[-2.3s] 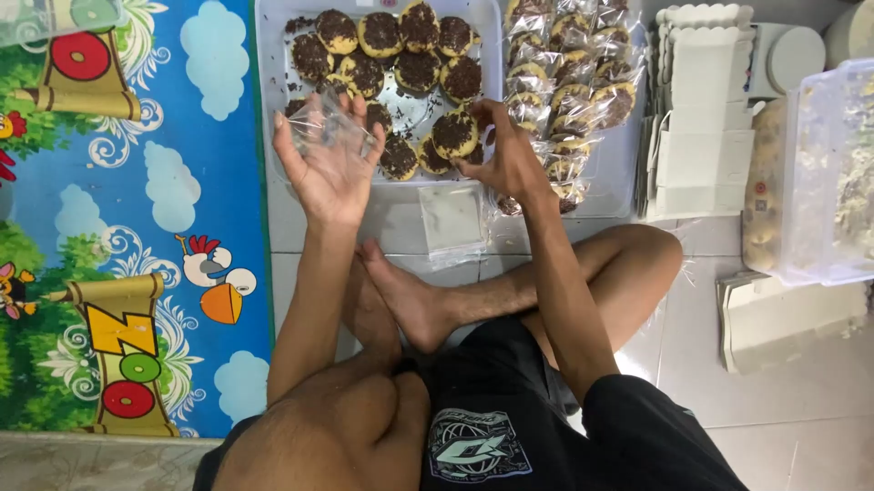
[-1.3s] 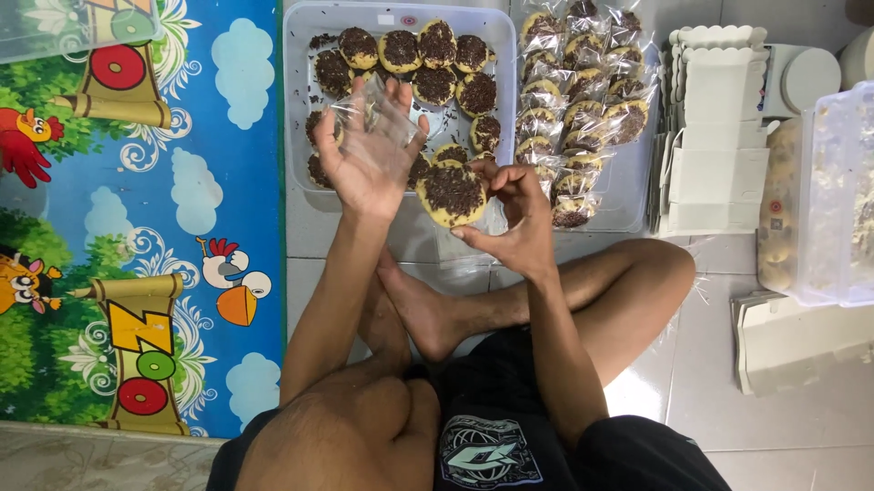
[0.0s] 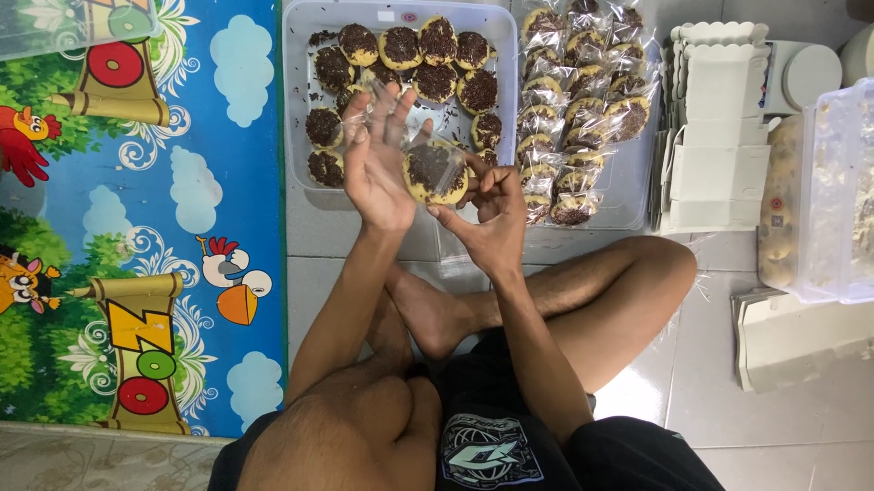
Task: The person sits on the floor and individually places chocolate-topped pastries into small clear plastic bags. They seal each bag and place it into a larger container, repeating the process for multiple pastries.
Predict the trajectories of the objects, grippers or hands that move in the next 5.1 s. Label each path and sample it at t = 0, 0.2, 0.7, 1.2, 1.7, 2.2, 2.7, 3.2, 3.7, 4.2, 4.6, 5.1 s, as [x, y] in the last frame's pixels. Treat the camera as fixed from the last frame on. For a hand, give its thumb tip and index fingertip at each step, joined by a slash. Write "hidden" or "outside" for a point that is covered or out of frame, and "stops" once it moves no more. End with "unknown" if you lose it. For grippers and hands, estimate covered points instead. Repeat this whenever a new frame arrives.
chocolate-topped pastry: [434, 170] [430, 171] [423, 169] [413, 158] [406, 149] [416, 147] [409, 152] [444, 158] [437, 168] [433, 168] [457, 172] [462, 176]
small clear plastic bag: [399, 140] [400, 140] [406, 147] [407, 151] [410, 153] [421, 153] [421, 158] [451, 158] [448, 159] [444, 158] [458, 163] [463, 167]
left hand: [366, 134]/[371, 101] [369, 134]/[372, 100] [370, 135]/[373, 85] [377, 131]/[387, 86] [406, 140]/[404, 107] [454, 156]/[442, 122] [457, 167]/[435, 132] [393, 152]/[432, 116] [410, 155]/[432, 133] [400, 156]/[426, 128] [406, 165]/[422, 127] [428, 147]/[434, 140]
right hand: [435, 209]/[482, 190] [432, 208]/[474, 187] [426, 207]/[457, 162] [430, 198]/[444, 180] [435, 191]/[445, 162] [443, 182]/[458, 157] [448, 178]/[448, 159] [488, 154]/[475, 136] [486, 182]/[489, 153] [471, 164]/[493, 140] [505, 150]/[512, 149] [512, 157]/[512, 155]

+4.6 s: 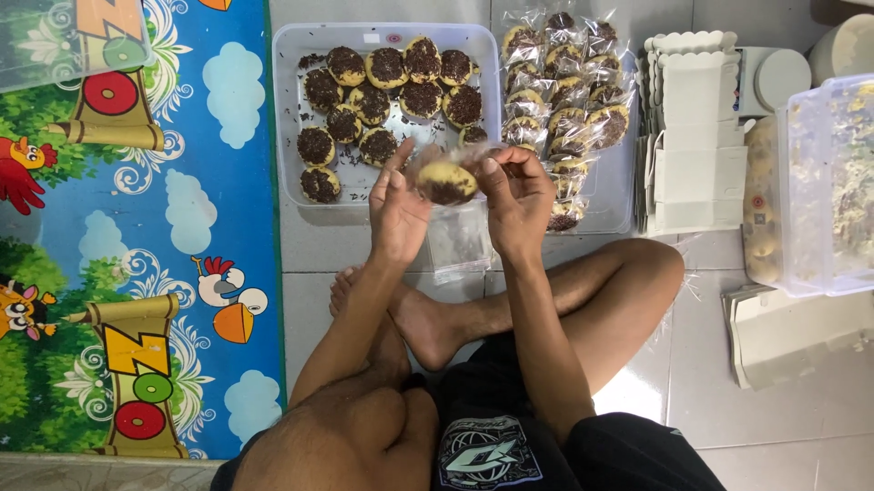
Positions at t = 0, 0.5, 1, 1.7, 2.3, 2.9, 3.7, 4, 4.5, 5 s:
chocolate-topped pastry: [445, 181] [450, 185] [448, 194] [449, 204] [450, 211] [450, 216] [404, 212] stops
small clear plastic bag: [445, 173] [450, 177] [449, 190] [451, 199] [452, 204] [453, 214] [416, 204] stops
left hand: [395, 178]/[410, 140] [415, 159]/[421, 152] [446, 185]/[449, 177] [442, 189]/[450, 181] [449, 196]/[453, 190] [440, 204]/[445, 204] [383, 205]/[385, 195] stops
right hand: [490, 159]/[496, 158] [496, 165]/[496, 163] [462, 185]/[458, 155] [452, 195]/[453, 194] [455, 205]/[456, 202] [491, 214]/[491, 221] [705, 309]/[711, 311] [700, 300]/[693, 299] [709, 292]/[704, 285] [711, 300]/[728, 284]

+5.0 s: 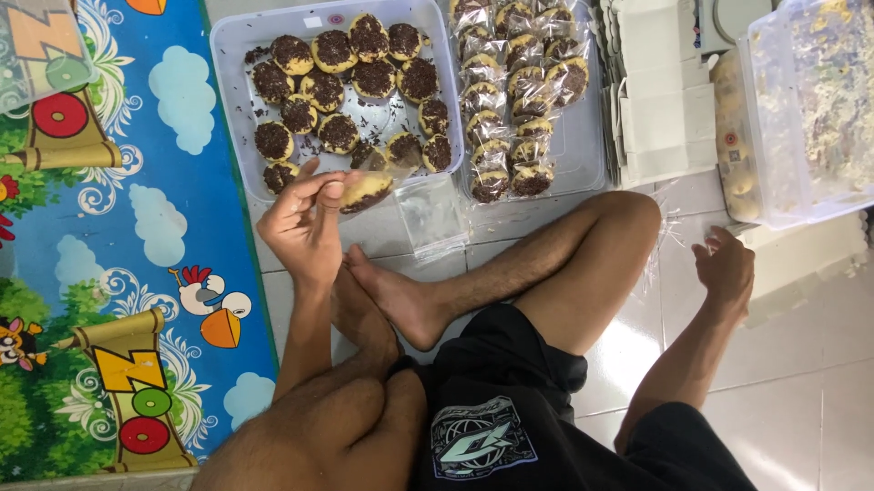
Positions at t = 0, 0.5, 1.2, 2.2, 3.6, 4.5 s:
chocolate-topped pastry: [363, 191] [407, 202] [414, 204] [415, 204] [451, 218] [432, 211]
small clear plastic bag: [373, 181] [413, 195] [413, 196] [415, 198] [446, 218] [431, 214]
left hand: [336, 183]/[337, 174] [371, 188]/[380, 181] [364, 177]/[374, 173] [366, 179]/[376, 172] [434, 229]/[432, 198] [411, 218]/[412, 215]
right hand: [697, 247]/[713, 230] [461, 204]/[451, 159] [446, 176]/[443, 175] [446, 177]/[447, 164] [474, 207]/[473, 203] [454, 211]/[456, 208]

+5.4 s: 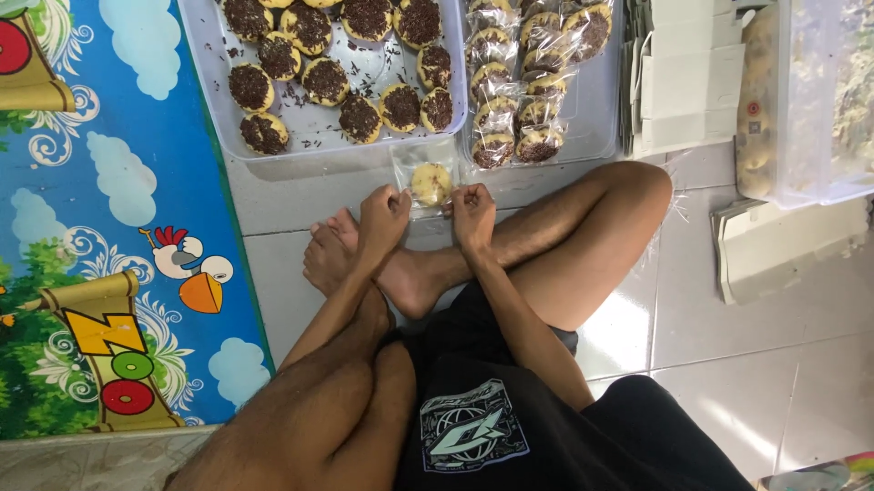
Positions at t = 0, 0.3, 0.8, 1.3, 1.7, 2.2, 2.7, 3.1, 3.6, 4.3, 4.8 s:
chocolate-topped pastry: [430, 183] [428, 186] [427, 190] [428, 192] [425, 193] [424, 193] [425, 187] [426, 192] [430, 186] [452, 200] [495, 203]
small clear plastic bag: [430, 184] [428, 186] [427, 190] [427, 193] [425, 193] [424, 193] [425, 187] [424, 192] [429, 186] [450, 198] [496, 200]
left hand: [407, 194]/[400, 209] [405, 197]/[395, 207] [403, 196]/[394, 209] [403, 197]/[396, 194] [401, 202]/[404, 209] [397, 201]/[399, 210] [420, 226]/[426, 202] [396, 229]/[404, 194] [403, 216]/[410, 198] [450, 201]/[452, 193] [432, 170]/[437, 153]
right hand: [456, 189]/[457, 195] [455, 193]/[458, 196] [450, 193]/[453, 193] [449, 197]/[449, 198] [452, 195]/[449, 195] [453, 196]/[450, 188] [425, 227]/[431, 189] [425, 228]/[442, 186] [433, 225]/[445, 183] [431, 223]/[442, 175] [494, 207]/[488, 194]

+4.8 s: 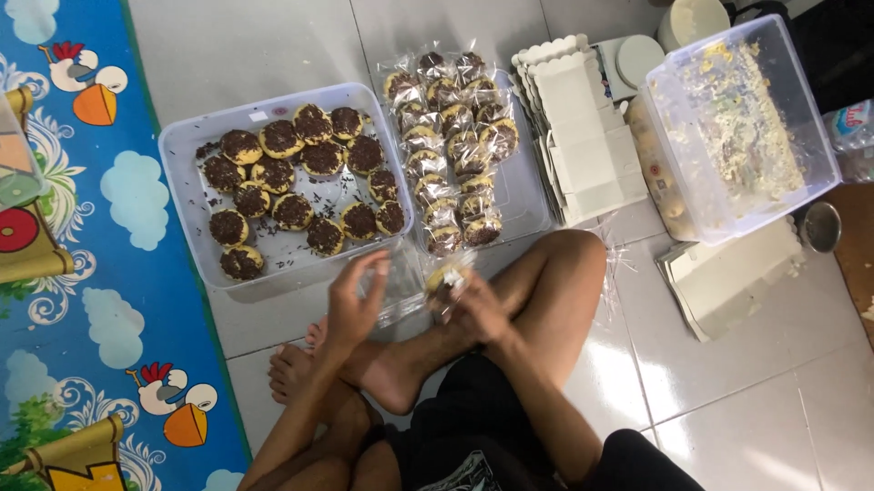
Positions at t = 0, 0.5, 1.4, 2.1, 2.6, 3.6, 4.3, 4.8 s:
chocolate-topped pastry: [445, 285] [526, 159] [505, 164] [508, 161] [508, 163] [504, 173] stops
small clear plastic bag: [445, 282] [526, 158] [505, 163] [508, 160] [508, 161] [504, 173] stops
stack of empty clear plastic bags: [400, 284] [400, 284] [400, 284] [400, 284] [400, 284] [400, 284] [382, 280] [377, 278]
left hand: [385, 267]/[388, 251] [380, 299]/[380, 280] [380, 302]/[380, 279] [382, 303]/[382, 279] [381, 299]/[382, 281] [400, 319]/[399, 319] [398, 325]/[396, 315] [399, 313]/[398, 304]
right hand: [447, 288]/[442, 278] [537, 139]/[533, 140] [491, 182]/[531, 122] [485, 178]/[532, 125] [488, 181]/[531, 121] [456, 271]/[461, 243] [415, 314]/[407, 305] [415, 312]/[404, 308]

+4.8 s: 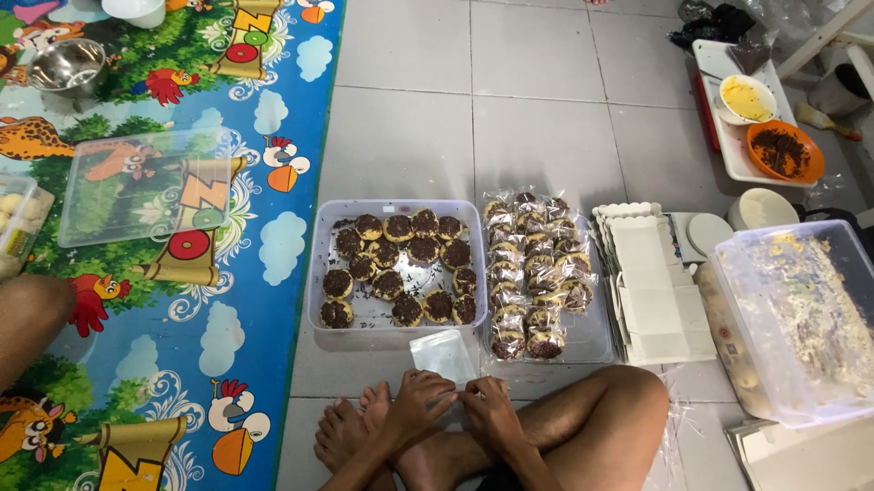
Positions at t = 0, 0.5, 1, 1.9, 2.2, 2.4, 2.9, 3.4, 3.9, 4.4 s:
right hand: [469, 404]/[460, 394] [472, 405]/[454, 392] [457, 401]/[457, 385] [448, 408]/[445, 387] [450, 401]/[447, 395] [442, 410]/[441, 389] [451, 397]/[451, 390] [458, 398]/[464, 390] [457, 419]/[452, 412] [453, 408]/[437, 378]

